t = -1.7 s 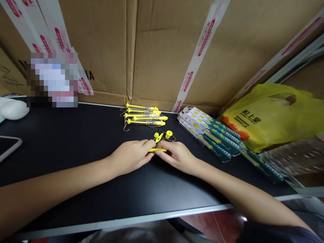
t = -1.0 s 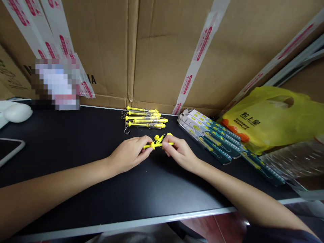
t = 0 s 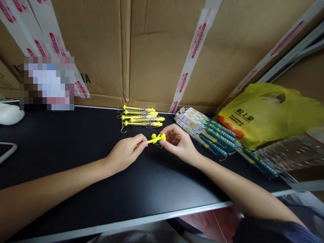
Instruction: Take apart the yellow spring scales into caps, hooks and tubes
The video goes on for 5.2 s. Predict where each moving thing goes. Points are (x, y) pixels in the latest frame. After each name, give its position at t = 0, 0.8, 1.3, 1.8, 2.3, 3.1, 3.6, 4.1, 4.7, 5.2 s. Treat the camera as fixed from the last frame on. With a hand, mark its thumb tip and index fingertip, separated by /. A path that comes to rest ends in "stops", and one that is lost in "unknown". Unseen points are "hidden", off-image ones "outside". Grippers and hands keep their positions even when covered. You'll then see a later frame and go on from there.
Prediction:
yellow inner rod with spring: (149, 142) (151, 147) (175, 127) (182, 131) (181, 131) (183, 135) stops
yellow spring scale with clear tube: (143, 124) (143, 124) (143, 124) (143, 124) (145, 123) (134, 149) (132, 151) (128, 157) stops
yellow spring scale with clear tube: (146, 120) (146, 120) (146, 120) (146, 120) (147, 119) (132, 128) (132, 128) (128, 131) (134, 122) (134, 122)
yellow spring scale with clear tube: (140, 117) (140, 117) (140, 117) (140, 117) (142, 113) (149, 125) stops
small yellow screw nut: hidden hidden hidden hidden hidden (161, 150) (155, 151) (155, 152) (156, 153) (154, 156)
yellow cylindrical top cap: hidden hidden hidden hidden hidden (156, 149) (150, 151) (149, 154) (149, 155) (148, 157)
left hand: (147, 143)/(145, 147) (148, 150)/(149, 150) (145, 147)/(151, 130) (144, 147)/(149, 138) (150, 127)/(153, 123) (146, 152)/(149, 145) (142, 152)/(140, 144) (119, 145)/(110, 144) (151, 162)/(150, 147) (152, 165)/(143, 155)
right hand: (161, 141)/(163, 135) (166, 139)/(166, 140) (177, 131)/(180, 134) (184, 134)/(187, 135) (178, 131)/(184, 132) (160, 143)/(164, 153) (157, 148)/(162, 158) (155, 149)/(160, 160) (155, 147)/(160, 160) (151, 154)/(159, 163)

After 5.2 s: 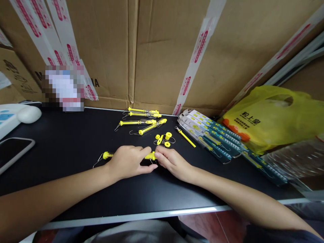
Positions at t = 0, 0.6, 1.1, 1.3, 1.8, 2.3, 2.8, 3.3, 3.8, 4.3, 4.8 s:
left hand: (154, 164)/(146, 155) (150, 160)/(152, 149) (149, 158)/(151, 146) (149, 158)/(150, 147) stops
right hand: (154, 153)/(162, 162) (157, 155)/(162, 158) (157, 154)/(159, 155) (158, 152)/(160, 155) (157, 160)/(162, 156) (157, 157)/(161, 159) (157, 157)/(160, 156) (158, 160)/(161, 157) (158, 161)/(160, 155) (158, 159)/(159, 154) (158, 160)/(157, 151)

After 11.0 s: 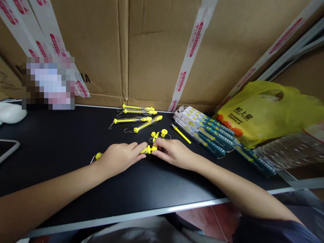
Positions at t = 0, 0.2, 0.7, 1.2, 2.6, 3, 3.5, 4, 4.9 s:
small yellow screw nut: (154, 149) (154, 150) (155, 149) (155, 148) (150, 145) (149, 137) stops
right hand: (153, 153)/(156, 151) (152, 157)/(156, 151) (153, 154)/(157, 151) (154, 152)/(153, 148) (155, 148)/(151, 147) (156, 145)/(148, 139) (150, 158)/(149, 148) (148, 160)/(151, 159) (153, 158)/(153, 159)

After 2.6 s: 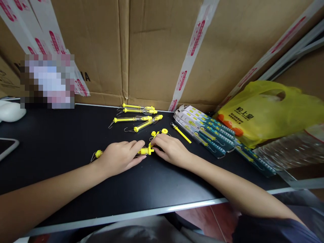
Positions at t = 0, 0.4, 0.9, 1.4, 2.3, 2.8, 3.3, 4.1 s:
yellow spring scale with clear tube: (125, 153) (125, 152) (127, 152) (130, 150) (127, 151) (129, 156) (130, 157) (137, 149)
small yellow screw nut: (150, 144) (150, 136) stops
yellow cylindrical top cap: (146, 151) (146, 149) (148, 151) (150, 146) (148, 146) (151, 156) (152, 156) (158, 143)
metal wire hanging loop: hidden hidden hidden (151, 152) (150, 152) (153, 163) (155, 164) (161, 151)
left hand: (144, 154)/(141, 146) (141, 152)/(142, 147) (143, 156)/(147, 147) (143, 151)/(147, 142) (143, 151)/(146, 143) (147, 160)/(147, 155) (147, 160)/(145, 156) (155, 148)/(149, 150)
right hand: (155, 148)/(151, 146) (156, 144)/(149, 138) (150, 157)/(149, 148) (149, 159)/(152, 158) (154, 158)/(153, 158) (156, 155)/(151, 152) (157, 153)/(150, 151) (160, 143)/(156, 142)

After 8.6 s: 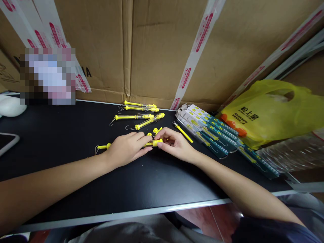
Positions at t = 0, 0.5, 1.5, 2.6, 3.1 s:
yellow cylindrical top cap: (157, 142) (163, 137) (157, 133) (156, 134) hidden
left hand: (151, 147)/(150, 141) (150, 147)/(149, 141) (150, 150)/(149, 145) (149, 147)/(151, 141) (149, 144)/(148, 130)
right hand: (157, 144)/(156, 141) (164, 131)/(165, 131) (158, 135)/(157, 133) (154, 148)/(154, 144) (159, 138)/(161, 137)

